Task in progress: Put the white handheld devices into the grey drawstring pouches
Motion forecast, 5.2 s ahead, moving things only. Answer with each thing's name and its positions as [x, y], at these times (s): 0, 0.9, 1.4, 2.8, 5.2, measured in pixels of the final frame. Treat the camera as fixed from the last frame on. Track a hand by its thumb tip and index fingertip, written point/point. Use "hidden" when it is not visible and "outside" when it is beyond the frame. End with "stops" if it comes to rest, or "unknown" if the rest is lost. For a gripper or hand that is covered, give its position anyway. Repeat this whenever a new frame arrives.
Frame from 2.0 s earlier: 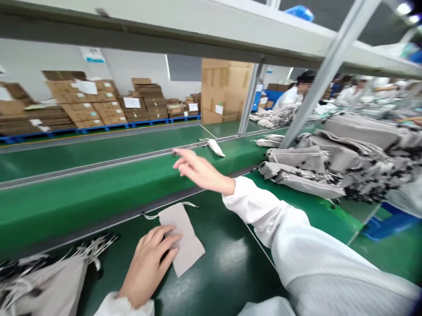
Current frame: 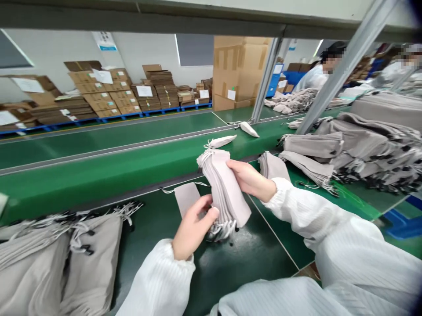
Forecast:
stack of grey drawstring pouches: [226, 189] [185, 208] [174, 217] hidden [182, 230]
left hand: [220, 207]/[219, 197] [184, 205]/[187, 199] [159, 204]/[173, 201] unknown
right hand: [225, 162]/[221, 165] [197, 188]/[200, 194] [176, 200]/[183, 206] [200, 240]/[194, 231] [304, 171]/[305, 175]

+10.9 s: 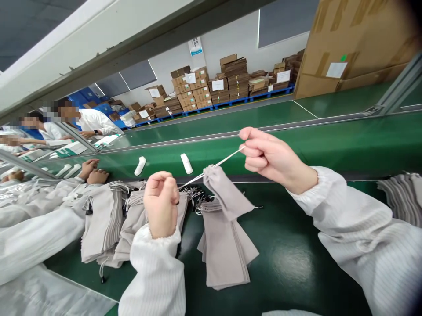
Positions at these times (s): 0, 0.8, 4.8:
grey drawstring pouch: [228, 193] [310, 125] hidden
left hand: [181, 180]/[175, 180] [205, 208]/[208, 213] [212, 215]/[216, 207]
right hand: [244, 146]/[246, 140] [265, 147]/[269, 148] unknown

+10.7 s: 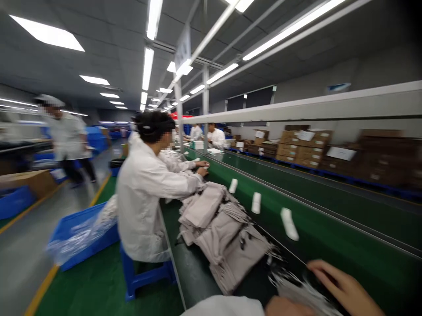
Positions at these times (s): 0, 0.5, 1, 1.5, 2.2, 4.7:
white handheld device: [289, 224] [301, 222] [324, 232] hidden hidden hidden
grey drawstring pouch: hidden hidden hidden [304, 312] [408, 256] hidden
white handheld device: [233, 186] [233, 186] [233, 186] [233, 186] [233, 186] [296, 225]
left hand: [287, 283]/[284, 277] [285, 281]/[299, 287] [289, 276]/[293, 286] [302, 264]/[293, 267] [288, 277]/[296, 280] [284, 291]/[286, 288]

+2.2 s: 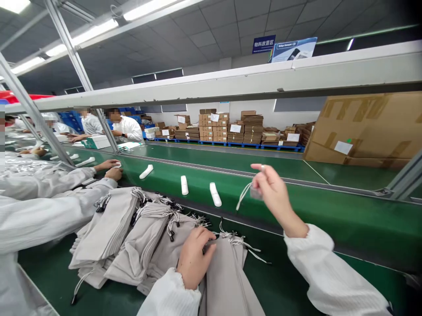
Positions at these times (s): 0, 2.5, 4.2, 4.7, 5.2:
white handheld device: [185, 185] [215, 195] hidden hidden hidden
grey drawstring pouch: hidden hidden [219, 258] [297, 203] [301, 214]
left hand: [211, 245]/[216, 243] [213, 256]/[213, 253] [168, 220]/[166, 227] [217, 260]/[222, 251] [219, 273]/[225, 258]
right hand: [255, 174]/[249, 169] [222, 198]/[224, 195] unknown

